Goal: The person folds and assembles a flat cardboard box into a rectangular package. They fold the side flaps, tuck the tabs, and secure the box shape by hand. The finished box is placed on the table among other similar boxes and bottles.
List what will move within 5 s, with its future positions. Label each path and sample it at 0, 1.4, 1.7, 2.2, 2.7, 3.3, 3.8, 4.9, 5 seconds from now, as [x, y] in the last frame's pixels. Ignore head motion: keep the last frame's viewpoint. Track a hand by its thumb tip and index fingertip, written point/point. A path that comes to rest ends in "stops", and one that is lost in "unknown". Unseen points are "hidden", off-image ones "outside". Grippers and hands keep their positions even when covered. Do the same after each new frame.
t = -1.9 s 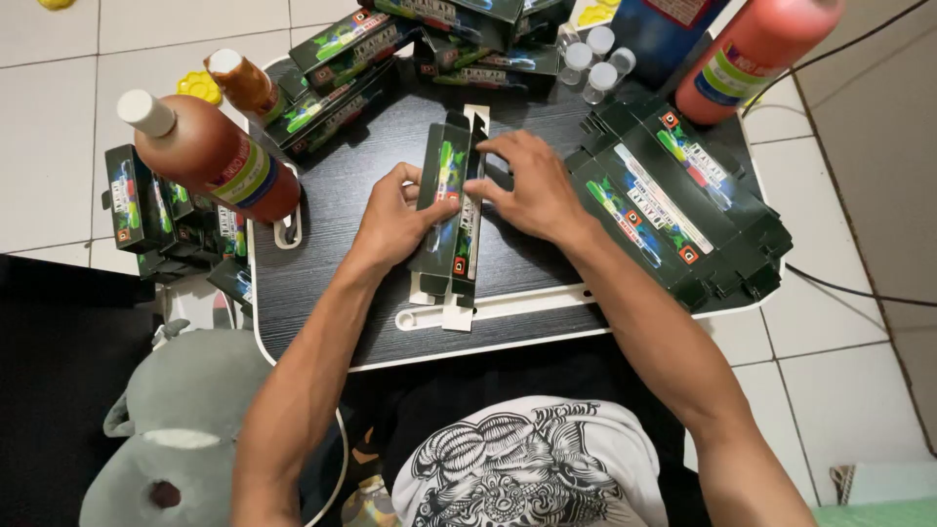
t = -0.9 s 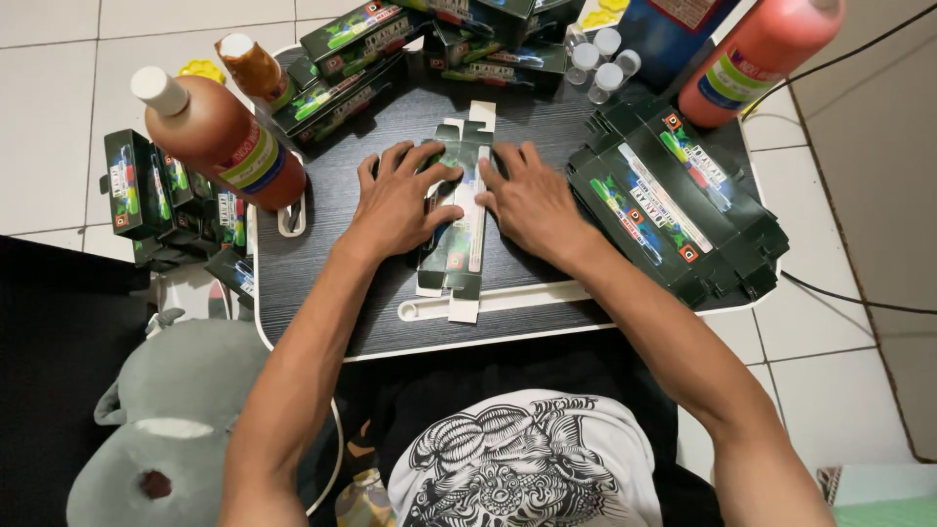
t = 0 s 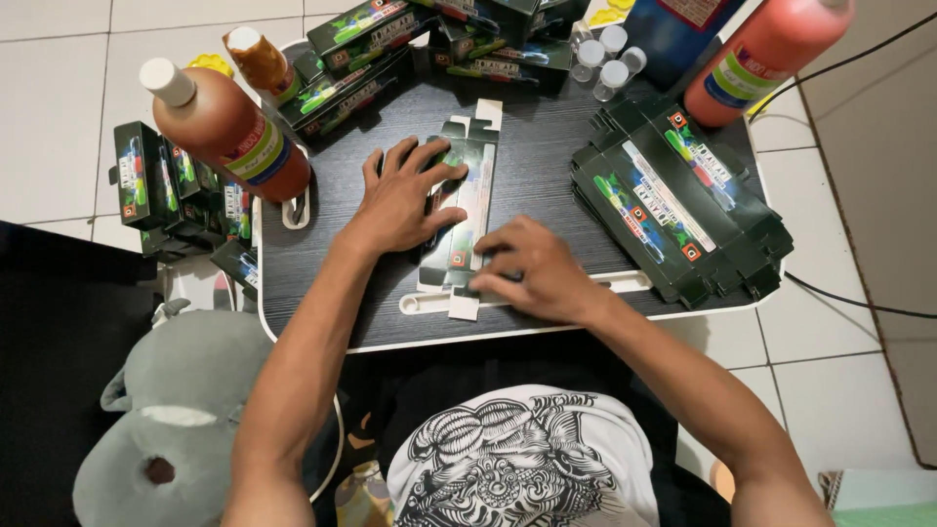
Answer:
dark green printed cardboard box blank: [458, 212] [457, 211] [458, 212] [458, 212] [456, 212] [457, 211] [450, 203] [464, 172] [448, 183]
left hand: [467, 216]/[461, 178] [464, 260]/[465, 175] [465, 258]/[464, 174] [464, 258]/[465, 176] [463, 259]/[464, 178] [464, 260]/[465, 176] [452, 180]/[409, 114] [452, 234]/[467, 213] [462, 224]/[459, 224]
right hand: [472, 281]/[484, 277] [490, 147]/[515, 153] [488, 151]/[508, 152] [476, 235]/[506, 189] [483, 162]/[514, 155] [489, 133]/[518, 145] [483, 142]/[495, 150] [503, 150]/[502, 133] [497, 155]/[488, 123]

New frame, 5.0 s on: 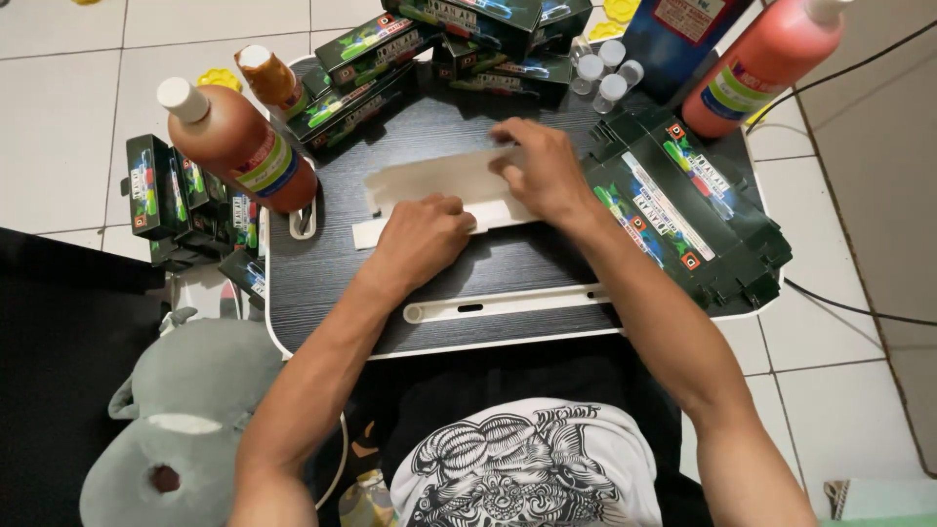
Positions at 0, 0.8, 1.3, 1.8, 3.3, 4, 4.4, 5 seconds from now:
left hand: [465, 234]/[462, 234] [468, 211]/[470, 162] [470, 228]/[466, 196] [468, 236]/[459, 202] [462, 226]/[459, 196] [462, 246]/[463, 195] stops
right hand: [499, 167]/[490, 137] [483, 195]/[487, 150] [477, 199]/[482, 167] [483, 203]/[516, 175] [462, 249]/[493, 242] [464, 248]/[502, 213] [481, 198]/[521, 175] [496, 150]/[523, 155]

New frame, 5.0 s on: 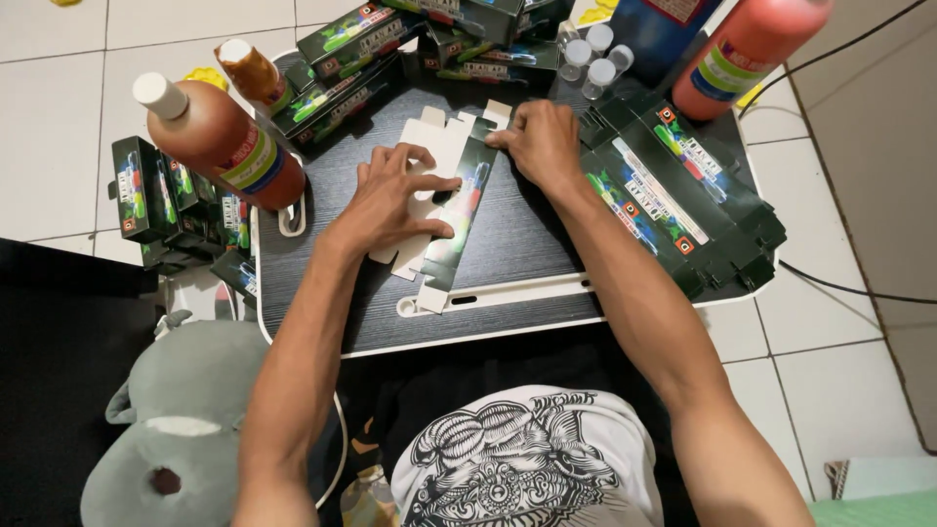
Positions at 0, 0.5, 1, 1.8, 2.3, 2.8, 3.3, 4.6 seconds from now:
dark green printed cardboard box blank: [447, 199] [443, 186] [432, 164] [430, 151] [447, 164] [452, 209] [458, 212] [461, 217]
left hand: [454, 239]/[453, 190] [454, 195]/[453, 155] [450, 199]/[446, 183] [426, 176]/[411, 167] [404, 142]/[393, 141] [417, 166]/[410, 159] [429, 166]/[429, 169] [439, 203]/[408, 172]
right hand: [487, 138]/[514, 142] [487, 148]/[492, 78] [500, 171]/[495, 156] [500, 115]/[524, 64] [485, 142]/[490, 120] [492, 190]/[524, 172] [464, 188]/[457, 162] [464, 173]/[457, 131]

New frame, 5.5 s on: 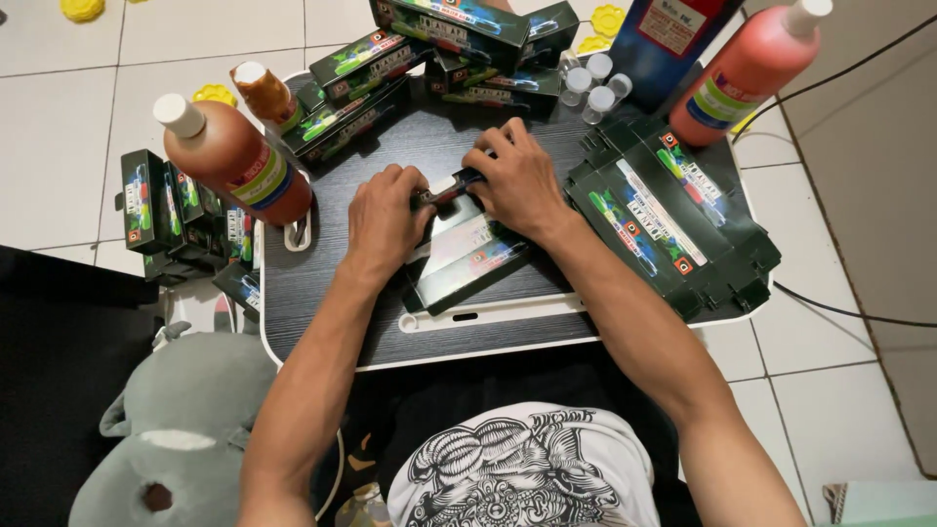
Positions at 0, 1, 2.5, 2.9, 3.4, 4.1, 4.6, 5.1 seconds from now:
dark green printed cardboard box blank: [466, 234] [453, 231] [457, 232] [457, 233] [461, 232] [462, 222] [461, 205] [462, 206]
left hand: [430, 214]/[421, 192] [474, 243]/[443, 201] [454, 238]/[450, 206] [446, 242]/[417, 215] [444, 240]/[402, 222] [437, 213]/[431, 184] [430, 190]/[433, 192] [490, 256]/[455, 199]
right hand: [471, 183]/[469, 167] [488, 223]/[453, 198] [473, 225]/[450, 200] [497, 211]/[481, 187] [517, 195]/[509, 167] [504, 175]/[499, 158] [508, 167]/[500, 171] [512, 212]/[502, 198]

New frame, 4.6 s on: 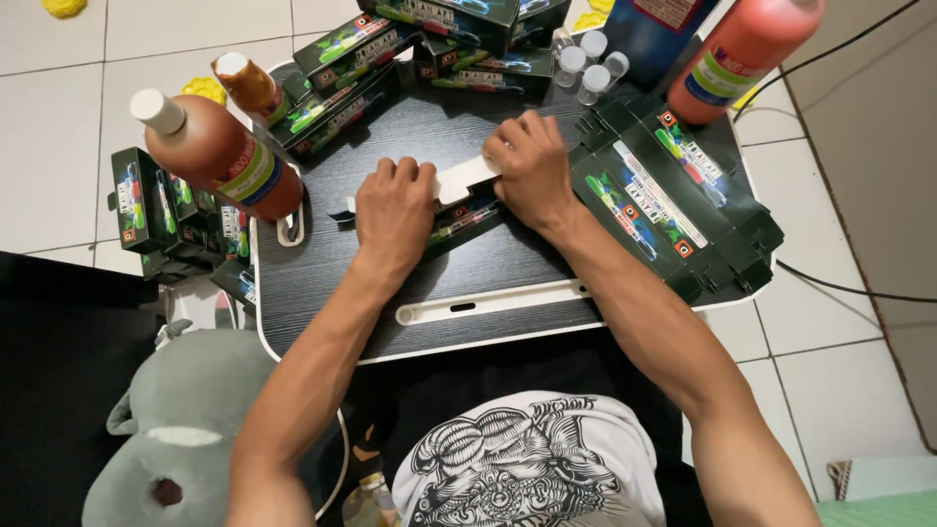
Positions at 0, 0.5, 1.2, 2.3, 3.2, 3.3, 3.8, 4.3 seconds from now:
left hand: [421, 180]/[424, 182] [484, 246]/[447, 189] [483, 251]/[447, 194] [480, 251]/[442, 194] [452, 258]/[391, 227] [456, 255]/[397, 221] [426, 196]/[428, 187] [474, 205]/[432, 170]
right hand: [501, 153]/[492, 158] [506, 199]/[495, 186] [485, 199]/[470, 162] [481, 195]/[463, 162] [503, 173]/[501, 136] [505, 170]/[501, 137] [502, 145]/[492, 130] [499, 146]/[504, 143]

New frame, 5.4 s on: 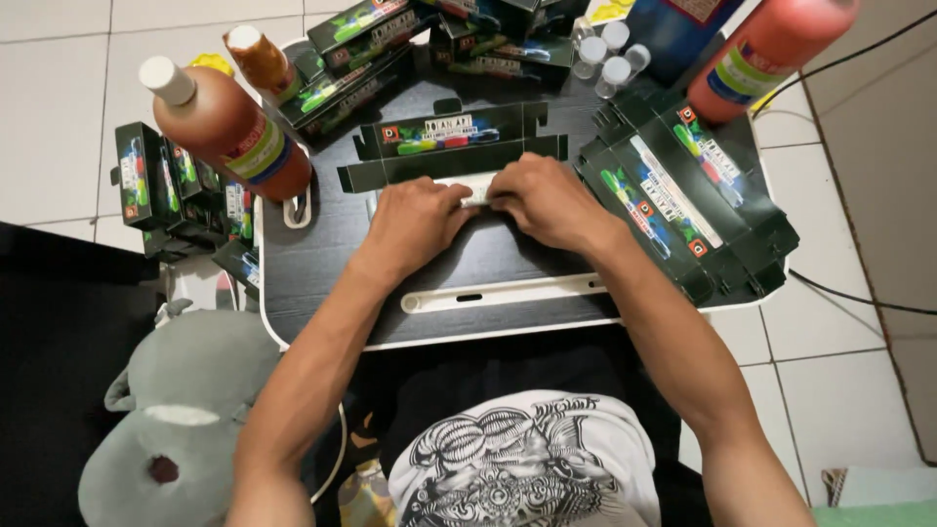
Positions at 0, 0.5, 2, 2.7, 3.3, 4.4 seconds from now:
dark green printed cardboard box blank: [457, 158] [451, 159] [448, 161] [444, 209] stops
left hand: [463, 213]/[466, 198] [454, 192]/[444, 168] [454, 211]/[427, 185] [468, 216]/[469, 178] stops
right hand: [497, 205]/[491, 203] [474, 189]/[485, 162] [512, 189]/[526, 141] [485, 185]/[511, 149] [494, 151]/[520, 143] [476, 218]/[507, 217]

